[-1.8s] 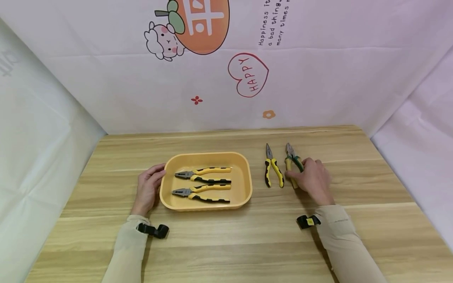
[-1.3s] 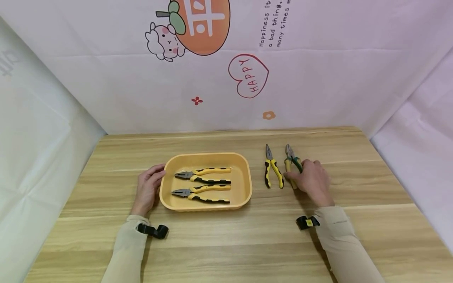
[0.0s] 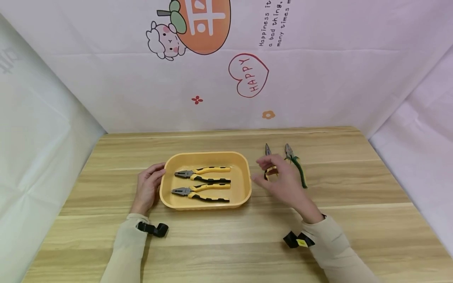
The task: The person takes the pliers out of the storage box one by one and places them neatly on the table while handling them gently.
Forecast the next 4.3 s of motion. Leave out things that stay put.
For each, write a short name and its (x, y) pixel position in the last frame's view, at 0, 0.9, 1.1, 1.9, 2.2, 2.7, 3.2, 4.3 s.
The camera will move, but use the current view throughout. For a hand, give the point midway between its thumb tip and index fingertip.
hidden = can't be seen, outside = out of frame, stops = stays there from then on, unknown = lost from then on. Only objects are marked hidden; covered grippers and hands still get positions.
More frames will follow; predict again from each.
yellow and black combination pliers: (197, 193) (197, 193) (197, 193) (197, 192) (197, 192) (198, 193) (198, 193) (199, 180)
right hand: (259, 170) (209, 189) (207, 191) (208, 196) (208, 196) (208, 196) (208, 196) (209, 186)

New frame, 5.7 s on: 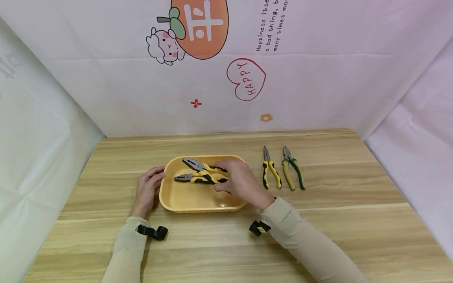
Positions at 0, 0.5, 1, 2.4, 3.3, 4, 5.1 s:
yellow and black combination pliers: (207, 169) (212, 167) (217, 158) (277, 153) (311, 153) (322, 159) (325, 165)
right hand: (217, 177) (221, 175) (227, 165) (283, 159) (312, 160) (324, 164) (321, 171)

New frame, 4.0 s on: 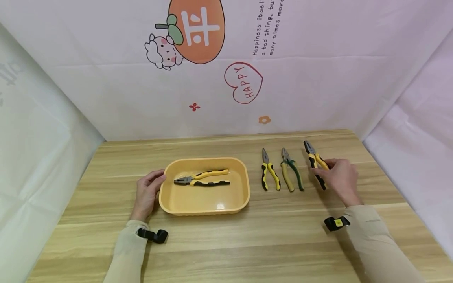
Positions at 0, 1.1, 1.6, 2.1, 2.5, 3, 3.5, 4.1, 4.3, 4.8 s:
right hand: (323, 165) (319, 172) (318, 172) (318, 173) (319, 175) (319, 165) (312, 164) (302, 162) (298, 162) (284, 164)

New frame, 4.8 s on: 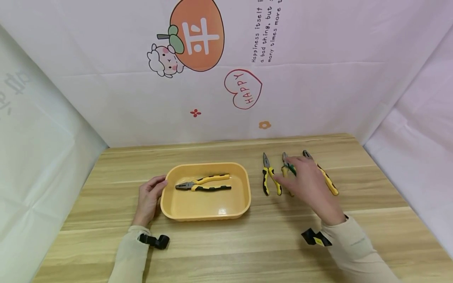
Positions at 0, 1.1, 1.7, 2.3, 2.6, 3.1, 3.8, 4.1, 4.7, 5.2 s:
right hand: (284, 168) (249, 173) (232, 178) (219, 179) (214, 179) (210, 180) (207, 183) (208, 185) (208, 187) (209, 190)

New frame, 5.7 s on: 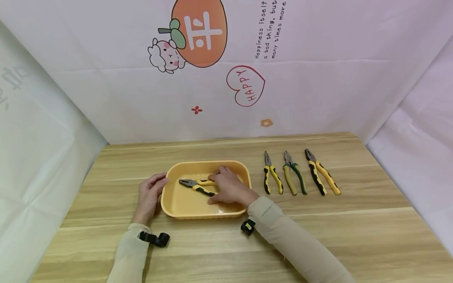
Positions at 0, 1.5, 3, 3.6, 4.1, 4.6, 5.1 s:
yellow and black combination pliers: (202, 186) (206, 186) (220, 175) (243, 167) (263, 162) (278, 161) (293, 161)
right hand: (211, 189) (218, 189) (233, 180) (255, 175) (273, 171) (289, 169) (303, 169)

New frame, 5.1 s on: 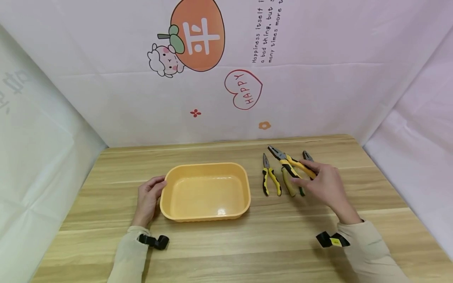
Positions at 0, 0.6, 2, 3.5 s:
yellow and black combination pliers: (290, 163) (304, 161) (334, 161) hidden
right hand: (300, 170) (314, 168) (340, 168) unknown

